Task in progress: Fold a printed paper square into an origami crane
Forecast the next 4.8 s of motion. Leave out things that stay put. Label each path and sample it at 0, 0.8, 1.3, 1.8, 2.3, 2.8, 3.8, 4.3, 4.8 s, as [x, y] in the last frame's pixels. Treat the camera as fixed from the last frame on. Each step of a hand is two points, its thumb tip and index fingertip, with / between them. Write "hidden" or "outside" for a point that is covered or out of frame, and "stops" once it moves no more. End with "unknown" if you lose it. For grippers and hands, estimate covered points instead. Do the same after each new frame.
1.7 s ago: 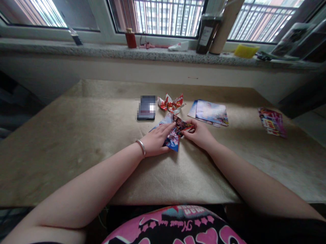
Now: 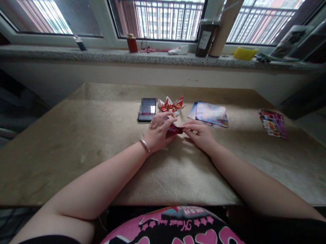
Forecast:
printed paper square: [175, 129] [178, 129] [179, 129] [180, 127] [181, 123] [181, 123] [179, 126] stops
left hand: [175, 134]/[176, 120] [179, 131]/[176, 130] [180, 133]/[178, 131] [176, 130]/[177, 130] [176, 129]/[175, 128] [174, 128]/[174, 128] [175, 129]/[175, 130] [176, 131]/[175, 132] [178, 132]/[175, 133]

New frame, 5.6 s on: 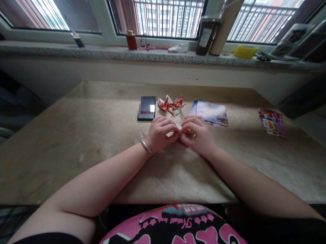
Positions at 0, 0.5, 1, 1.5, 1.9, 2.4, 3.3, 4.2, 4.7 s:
printed paper square: [180, 129] [180, 127] [180, 127] [180, 126] [180, 126] [181, 126] [177, 123] [176, 126] [174, 126]
left hand: [178, 131]/[177, 134] [175, 131]/[175, 133] [175, 130]/[174, 132] [177, 130]/[176, 132] [175, 129]/[175, 131] [177, 131]/[176, 131] [170, 125]/[172, 123] [168, 127]/[170, 128] [168, 127]/[164, 129]
right hand: [184, 133]/[183, 134] [185, 131]/[185, 133] [186, 131]/[185, 132] [184, 131]/[183, 133] [185, 131]/[184, 132] [186, 131]/[186, 133] [181, 132]/[181, 133] [185, 135]/[185, 137] [185, 139]/[185, 141]

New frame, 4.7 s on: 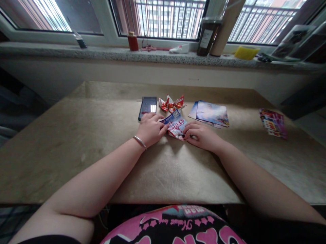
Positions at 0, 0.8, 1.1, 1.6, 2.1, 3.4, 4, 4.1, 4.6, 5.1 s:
left hand: [170, 127]/[165, 129] [176, 141]/[179, 138] [175, 142]/[179, 143] [174, 142]/[177, 145] [174, 142]/[177, 145] [175, 143]/[180, 142] [174, 141]/[179, 142] [174, 142]/[179, 142] [175, 145]/[181, 142] [174, 147]/[180, 138]
right hand: [186, 139]/[186, 141] [188, 136]/[184, 137] [188, 138]/[184, 139] [185, 137]/[182, 138] [185, 135]/[182, 136] [186, 129]/[186, 125] [188, 127]/[188, 127] [188, 127]/[189, 126] [189, 126]/[188, 126] [188, 126]/[191, 118]

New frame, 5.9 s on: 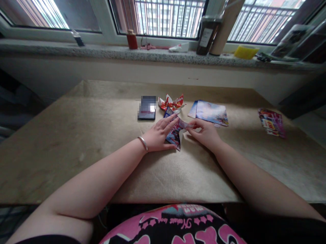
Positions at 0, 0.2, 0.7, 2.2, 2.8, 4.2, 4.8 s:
printed paper square: [176, 128] [176, 128] [176, 129] [177, 126] [180, 126] [180, 122] [180, 121]
left hand: [176, 148]/[179, 120] [177, 148]/[181, 122] [177, 143]/[183, 122] [175, 131]/[179, 117] [177, 130]/[180, 125] [175, 127]/[176, 126] [175, 128]/[175, 128]
right hand: [187, 129]/[187, 128] [187, 130]/[186, 129] [185, 133]/[184, 132] [182, 137]/[180, 128] [184, 129]/[183, 127] [186, 130]/[183, 127] [187, 130]/[185, 127]

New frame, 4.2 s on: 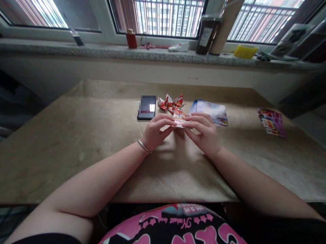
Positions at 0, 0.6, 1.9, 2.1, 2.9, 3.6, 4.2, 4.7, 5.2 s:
printed paper square: [179, 121] [180, 121] [180, 125] [180, 126] [180, 130] stops
left hand: [175, 127]/[176, 126] [175, 128]/[175, 127] [178, 132]/[177, 132] [177, 132]/[176, 132] [179, 133]/[177, 134] [180, 135]/[177, 137] [179, 133]/[175, 136] [179, 132]/[174, 135] [177, 132]/[173, 134]
right hand: [185, 129]/[183, 127] [187, 129]/[184, 126] [183, 132]/[181, 133] [184, 132]/[182, 133] [181, 133]/[181, 134] [184, 135]/[183, 136] [184, 135]/[182, 137] [186, 134]/[184, 135] [188, 132]/[186, 134]

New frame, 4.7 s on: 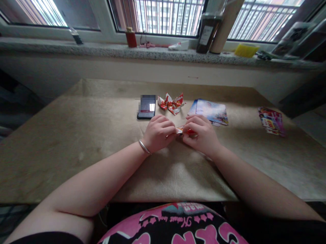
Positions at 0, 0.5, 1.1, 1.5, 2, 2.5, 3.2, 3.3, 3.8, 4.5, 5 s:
printed paper square: [181, 131] [181, 130] [181, 130] [182, 121] [180, 119] [178, 122] [178, 127] [178, 127] [174, 127] stops
left hand: [179, 132]/[174, 135] [177, 131]/[173, 134] [177, 130]/[173, 133] [173, 126]/[173, 126] [167, 121]/[171, 124] [173, 128]/[176, 126] [169, 133]/[172, 134] [166, 130]/[171, 130] [164, 125]/[159, 127] [171, 139]/[176, 130] [172, 139]/[178, 135]
right hand: [186, 133]/[184, 135] [188, 132]/[186, 133] [187, 131]/[187, 132] [190, 127]/[188, 128] [186, 128]/[186, 129] [186, 127]/[185, 128] [186, 131]/[185, 132] [186, 132]/[185, 133] [187, 135]/[184, 136] [189, 134]/[184, 134] [185, 130]/[184, 130]

